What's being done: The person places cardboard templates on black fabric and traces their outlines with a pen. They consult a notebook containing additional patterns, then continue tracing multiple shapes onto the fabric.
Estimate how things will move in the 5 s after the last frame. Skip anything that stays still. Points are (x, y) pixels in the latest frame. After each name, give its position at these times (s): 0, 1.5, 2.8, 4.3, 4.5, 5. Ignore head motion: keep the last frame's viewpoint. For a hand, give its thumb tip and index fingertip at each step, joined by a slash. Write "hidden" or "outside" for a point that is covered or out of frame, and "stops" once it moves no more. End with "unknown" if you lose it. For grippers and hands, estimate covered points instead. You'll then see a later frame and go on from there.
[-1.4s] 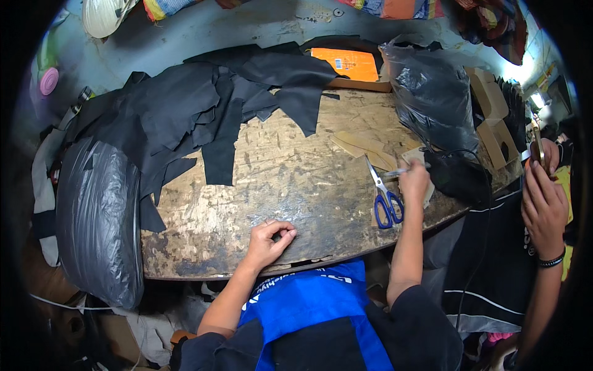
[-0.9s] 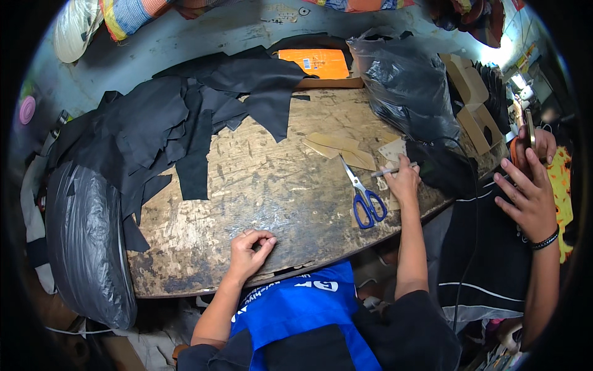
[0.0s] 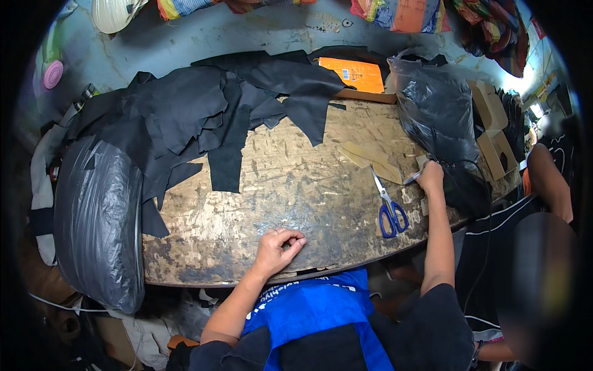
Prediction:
pen: (412, 177) (417, 222) (360, 173) (397, 196) (340, 192) (312, 193)
blue-handled scissors: (387, 206) (411, 200) (421, 195) stops
rounded tongue-shaped cardboard template: hidden (291, 199) (320, 209) stops
curved cardboard template: hidden (331, 183) (332, 153) (318, 148) stops
bunch of cardboard strip templates: hidden (357, 203) (258, 156) (263, 161) stops
small tan cardboard template: hidden (383, 216) (383, 216) (384, 193) (330, 194) (360, 177)
left hand: (303, 241)/(300, 239) (345, 227)/(340, 200) (244, 177)/(244, 174) (249, 180)/(247, 176) stops
right hand: (417, 176)/(424, 171) (412, 214)/(417, 199) (347, 168)/(349, 160) (381, 195)/(389, 186) (325, 195)/(344, 182) (299, 215)/(309, 188)

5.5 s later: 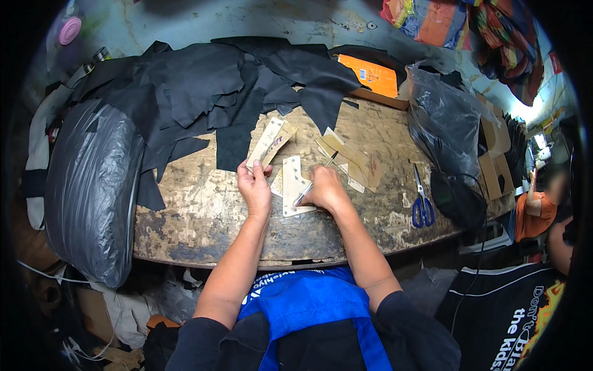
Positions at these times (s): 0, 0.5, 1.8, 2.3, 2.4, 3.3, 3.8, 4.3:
pen: (313, 182) (322, 185) (341, 178) (338, 162) (344, 156) (345, 155) (342, 177) (334, 190)
rounded tongue-shaped cardboard template: (277, 185) (295, 184) (361, 133) stops
L-shaped cardboard template: (295, 188) (369, 163) stops
bunch of cardboard strip templates: (271, 143) (266, 142) (327, 167) (359, 154) (369, 149) (369, 148) (362, 149) (362, 149)
rounded black fabric piece: (199, 81) (199, 81) (199, 81) (199, 77) (198, 79) (196, 117) (239, 176) (274, 199)
left hand: (256, 160)/(254, 157) (250, 160)/(249, 156) (305, 179)/(303, 174) (190, 107)/(166, 118) (185, 109)/(164, 121) (140, 149)/(136, 144) (162, 120)/(167, 104) (209, 181)/(203, 173)
right hand: (299, 200)/(314, 181) (303, 201)/(320, 176) (330, 164)/(343, 145) (322, 163)/(330, 149) (333, 155)/(338, 144) (335, 153)/(341, 143) (319, 174)/(311, 135) (325, 178)/(329, 175)

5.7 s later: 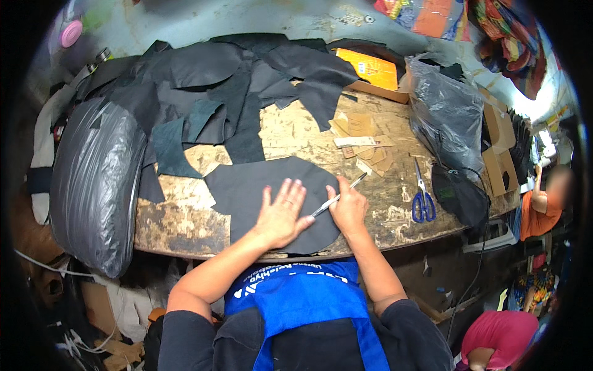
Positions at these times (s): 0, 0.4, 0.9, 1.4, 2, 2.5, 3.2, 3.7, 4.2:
pen: (337, 197) (339, 194) (368, 127) (413, 109) (286, 215) (328, 217) (293, 216) stops
rounded tongue-shaped cardboard template: (359, 126) (359, 126) (360, 122) (392, 101) (253, 206) (249, 207) (242, 213) (243, 208) (237, 213)
rounded black fabric piece: (273, 199) (280, 199) (290, 205) (285, 196) (272, 197) stops
long black fabric strip: (246, 134) (223, 112) (214, 134) stops
left hand: (309, 221)/(300, 189) (237, 123)/(220, 109) (237, 171)/(217, 158) (225, 163)/(216, 150) (251, 227)/(236, 189) (254, 229)/(238, 184) unknown
right hand: (330, 188)/(340, 177) (328, 187)/(337, 174) (359, 132)/(376, 130) (404, 103)/(409, 94) (271, 230)/(270, 205) (316, 186)/(312, 175) (275, 232)/(276, 206) stops

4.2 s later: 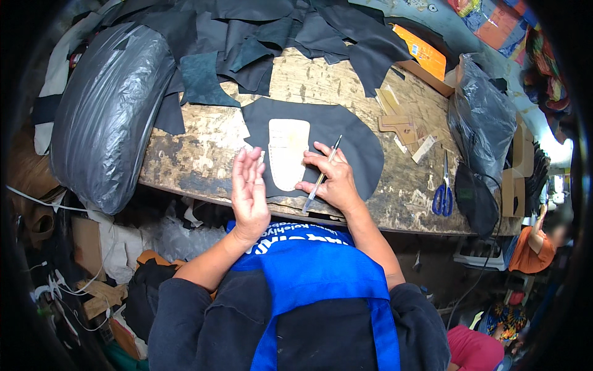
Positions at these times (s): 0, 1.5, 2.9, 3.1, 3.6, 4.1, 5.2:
pen: (322, 174) (353, 161) (318, 159) (318, 159) (318, 160) (318, 160) (301, 158)
left hand: (260, 181)/(245, 150) (297, 195)/(302, 173) (284, 185)/(293, 171) (281, 181)/(290, 165) (281, 184)/(256, 132) (281, 183)/(259, 132) (329, 220)/(315, 173)
right hand: (298, 187)/(308, 161) (316, 142)/(314, 133) (299, 163)/(305, 142) (299, 163)/(304, 142) (298, 164)/(304, 143) (298, 164)/(304, 142) (280, 181)/(281, 179)

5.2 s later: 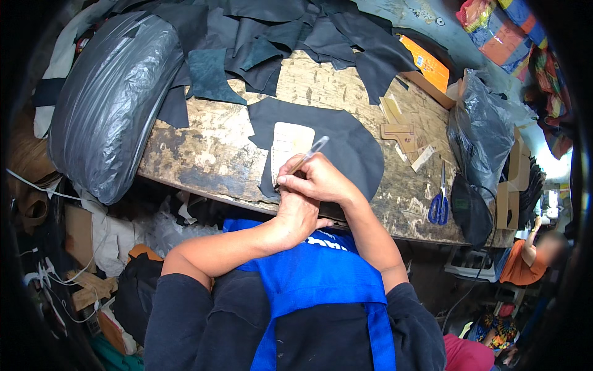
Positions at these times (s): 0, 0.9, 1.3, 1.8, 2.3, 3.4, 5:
pen: (304, 160) (290, 96) (311, 98) (334, 148) (276, 192) (351, 135) (340, 141)
rounded tongue-shaped cardboard template: (291, 150) (283, 145) (287, 143) (295, 156) (296, 157) (277, 155) (285, 103)
left hand: (327, 223)/(316, 176) (292, 179)/(296, 155) (290, 177)/(294, 146) (288, 174)/(297, 146) (287, 175)/(297, 145) (267, 177)/(247, 130) (260, 138)/(251, 107)
right hand: (282, 182)/(283, 179) (275, 112)/(281, 117) (290, 110)/(295, 113) (314, 148)/(316, 148) (285, 197)/(287, 193) (321, 129)/(323, 130) (313, 135)/(315, 136)

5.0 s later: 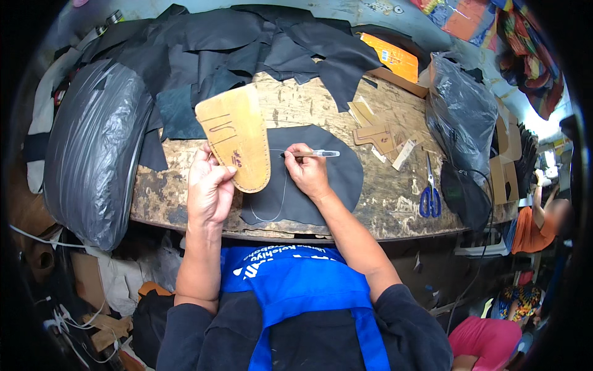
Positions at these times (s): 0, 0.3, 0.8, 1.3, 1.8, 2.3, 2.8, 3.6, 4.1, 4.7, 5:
pen: (313, 154) (324, 121) (386, 159) stops
rounded tongue-shaped cardboard template: (237, 137) (259, 158) (302, 146) (302, 140) (302, 137) (288, 132) (288, 134) (288, 134) hidden hidden hidden
orange notebook: (391, 57) (391, 57) (391, 57) (388, 61) (393, 53) (420, 57) (360, 143) (298, 139) (297, 145) (304, 154) (304, 157)
left hand: (231, 169)/(218, 140) (250, 174)/(234, 151) (288, 167)/(270, 138) (307, 186)/(300, 162) (307, 184)/(301, 161) (295, 164)/(285, 141) (303, 191)/(292, 119) (313, 217)/(284, 137) (266, 147)/(274, 136) (260, 177)/(259, 157) (259, 178)/(259, 158)
right hand: (286, 152)/(289, 152) (311, 148)/(319, 160) (381, 148)/(396, 154) (398, 69)/(411, 76) (411, 60)/(412, 59) (448, 74)/(446, 72) (405, 129)/(395, 120) (314, 219)/(316, 143) (319, 202)/(326, 163) (364, 177)/(387, 162) (291, 193)/(313, 166)

